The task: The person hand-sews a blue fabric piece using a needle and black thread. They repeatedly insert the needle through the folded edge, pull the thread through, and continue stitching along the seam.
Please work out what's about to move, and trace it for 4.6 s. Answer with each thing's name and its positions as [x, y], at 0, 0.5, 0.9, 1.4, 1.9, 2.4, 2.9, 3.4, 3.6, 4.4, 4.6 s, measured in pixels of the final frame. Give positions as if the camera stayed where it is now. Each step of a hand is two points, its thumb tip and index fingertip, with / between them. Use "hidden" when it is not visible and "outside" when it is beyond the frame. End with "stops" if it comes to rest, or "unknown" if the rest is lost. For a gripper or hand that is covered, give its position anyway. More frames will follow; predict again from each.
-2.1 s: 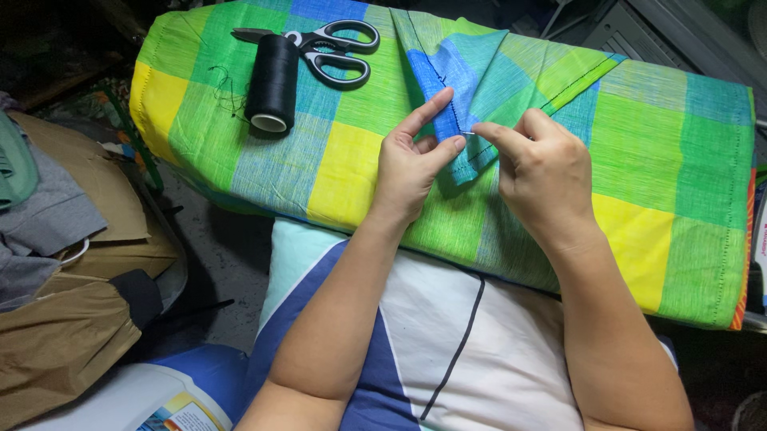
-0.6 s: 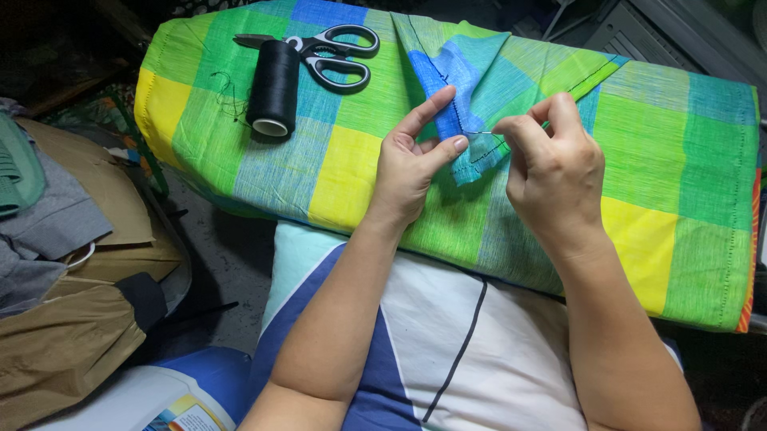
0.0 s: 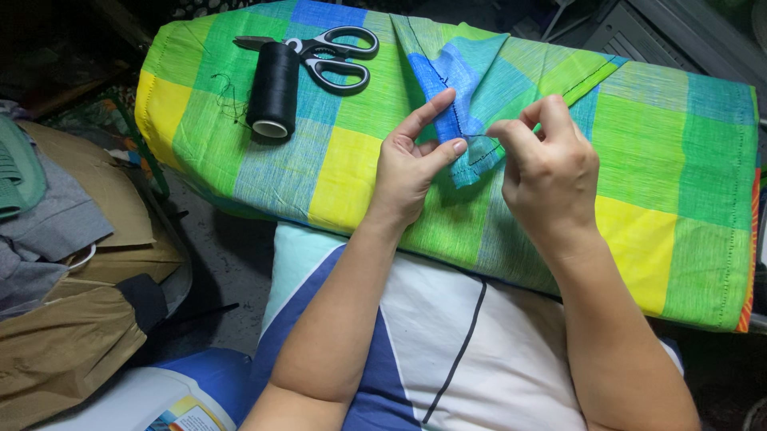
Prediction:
sewing needle with black thread: [476, 135] [475, 137] [473, 140] [468, 131] [470, 132] [468, 133] [454, 126] [464, 134] [453, 126] [474, 132] [469, 130]
left hand: [464, 147]/[450, 94] [463, 150]/[458, 98] [467, 151]/[463, 102] [460, 142]/[460, 122] [463, 143]/[462, 121] [456, 139]/[455, 118] [452, 137]/[451, 116] [455, 136]/[455, 114] [449, 133]/[448, 111] [440, 128]/[441, 108] [442, 128]/[443, 108]
right hand: [513, 145]/[495, 133] [500, 137]/[492, 133] [494, 140]/[488, 135] [477, 152]/[478, 128] [497, 136]/[499, 138] [495, 142]/[500, 140] [513, 118]/[505, 118] [487, 161]/[478, 148] [490, 170]/[495, 169] [520, 184]/[519, 181] [553, 132]/[557, 136]

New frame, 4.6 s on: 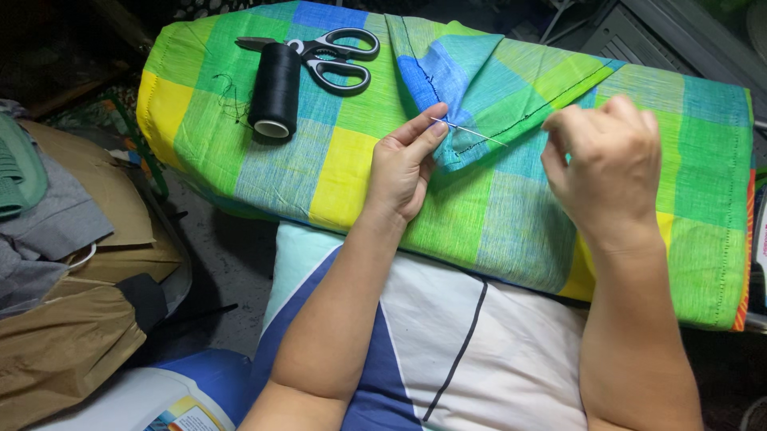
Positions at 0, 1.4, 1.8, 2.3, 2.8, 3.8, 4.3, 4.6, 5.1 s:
sewing needle with black thread: [467, 131] [453, 134] [453, 136] [453, 135] [451, 133] [481, 135] [517, 121] [621, 107] [594, 102]
left hand: [441, 129]/[442, 110] [446, 136]/[451, 116] [443, 135]/[447, 115] [442, 134]/[448, 115] [444, 138]/[450, 118] [459, 153]/[467, 130] [447, 138]/[451, 115] [437, 131]/[438, 108] [437, 132]/[438, 111]
right hand: [551, 133]/[555, 136] [468, 157]/[469, 156] [473, 176]/[465, 161] [470, 176]/[459, 166] [503, 139]/[497, 148] [502, 118]/[492, 131] [531, 100]/[521, 108] [688, 73]/[674, 62] [588, 113]/[600, 102]

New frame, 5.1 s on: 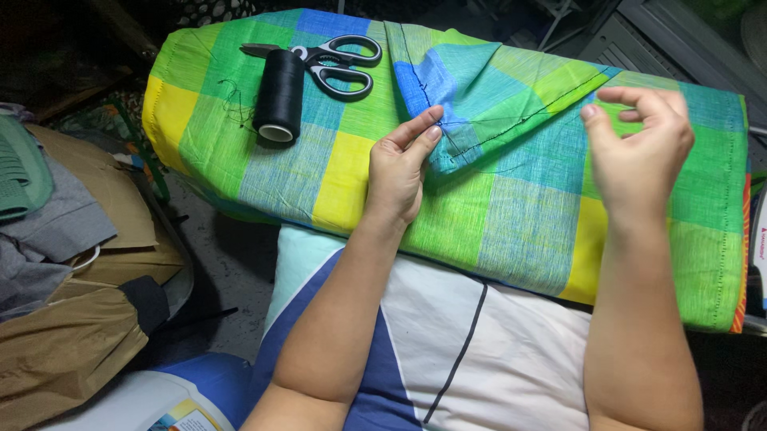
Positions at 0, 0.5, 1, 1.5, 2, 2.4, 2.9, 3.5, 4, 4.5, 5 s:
sewing needle with black thread: [596, 102] [472, 146] [458, 131] [526, 151] [480, 132] [496, 136] [517, 207] [634, 98] [460, 160] [466, 161] [470, 166]
left hand: [439, 132]/[439, 110] [465, 149]/[463, 119] [466, 156]/[456, 112] [462, 155]/[446, 99] [460, 154]/[444, 96] [460, 156]/[445, 99] [460, 158]/[446, 100] [458, 157]/[441, 101] [456, 152]/[435, 100] [461, 150]/[441, 101] [459, 150]/[442, 103]
right hand: [590, 113]/[603, 102] [474, 155]/[481, 146] [458, 130]/[468, 125] [531, 152]/[537, 141] [488, 148]/[494, 127] [482, 161]/[490, 160] [543, 249]/[555, 247] [615, 101]/[630, 90] [460, 167]/[481, 165] [468, 171]/[472, 181] [475, 174]/[476, 181]

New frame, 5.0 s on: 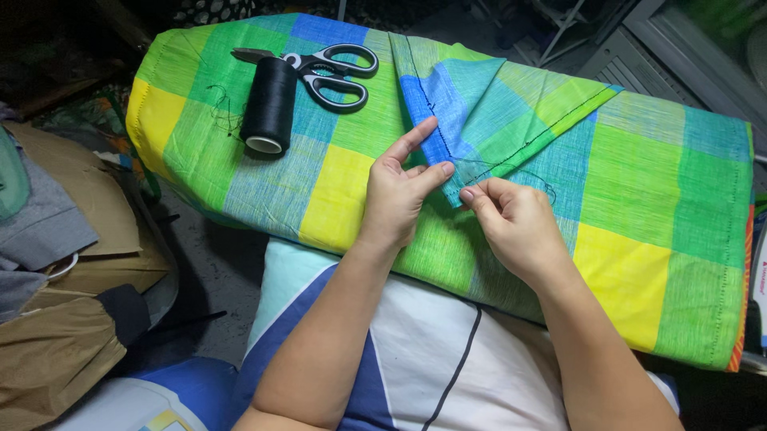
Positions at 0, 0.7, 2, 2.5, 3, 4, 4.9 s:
sewing needle with black thread: [463, 184] [462, 158] [470, 165] [474, 167] [460, 156] [481, 151] [466, 165]
left hand: [451, 169]/[435, 120] [453, 164]/[437, 112] [461, 178]/[453, 123] [462, 174]/[458, 132] [454, 164]/[456, 140] [465, 180]/[483, 156] [458, 167]/[459, 134]
right hand: [467, 192]/[468, 199] [502, 179]/[478, 153] [499, 172]/[485, 159] [477, 175]/[489, 153] [483, 180]/[466, 162] [488, 148]/[494, 138] [495, 166]/[494, 161]

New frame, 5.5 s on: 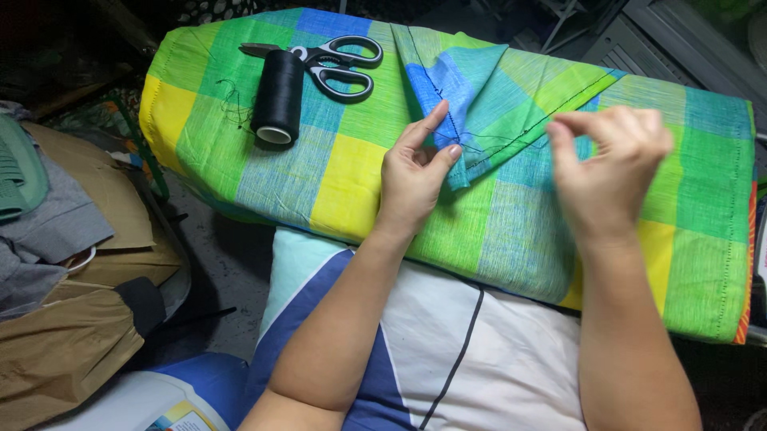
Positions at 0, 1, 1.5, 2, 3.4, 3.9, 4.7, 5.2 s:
sewing needle with black thread: [551, 120] [563, 129] [471, 148] [526, 165] [463, 167] stops
left hand: [458, 152]/[447, 106] [462, 161]/[448, 100] [464, 163]/[449, 99] [463, 163]/[448, 103] [461, 156]/[436, 103] [462, 157]/[437, 102] [461, 157]/[437, 100] [461, 155]/[457, 122]
right hand: [552, 134]/[553, 132] [570, 129]/[574, 128] [481, 159]/[481, 140] [541, 175]/[539, 179] [469, 173]/[483, 180] [475, 171]/[484, 179] [474, 166]/[480, 188] [472, 170]/[482, 189]

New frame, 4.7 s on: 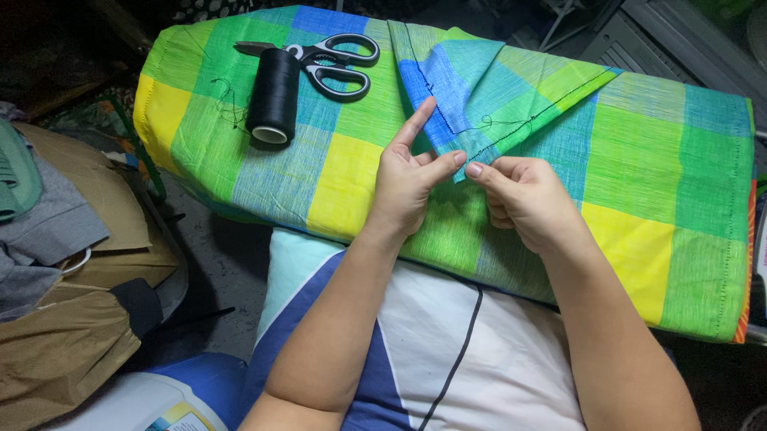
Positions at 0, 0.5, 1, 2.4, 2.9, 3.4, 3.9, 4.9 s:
sewing needle with black thread: [467, 164] [466, 167] [471, 145] [467, 144] [470, 146] [463, 158] [471, 157] [459, 130]
left hand: [459, 157]/[435, 100] [459, 155]/[455, 123] [465, 160]/[455, 116] [466, 160]/[459, 119] [466, 165]/[462, 121] [468, 173]/[472, 132] [462, 160]/[458, 120] [465, 164]/[471, 144]
right hand: [472, 167]/[478, 188] [470, 170]/[480, 190] [507, 158]/[482, 135] [508, 157]/[478, 141] [496, 156]/[480, 138] [491, 164]/[479, 151] [484, 164]/[483, 157] [459, 128]/[471, 127]

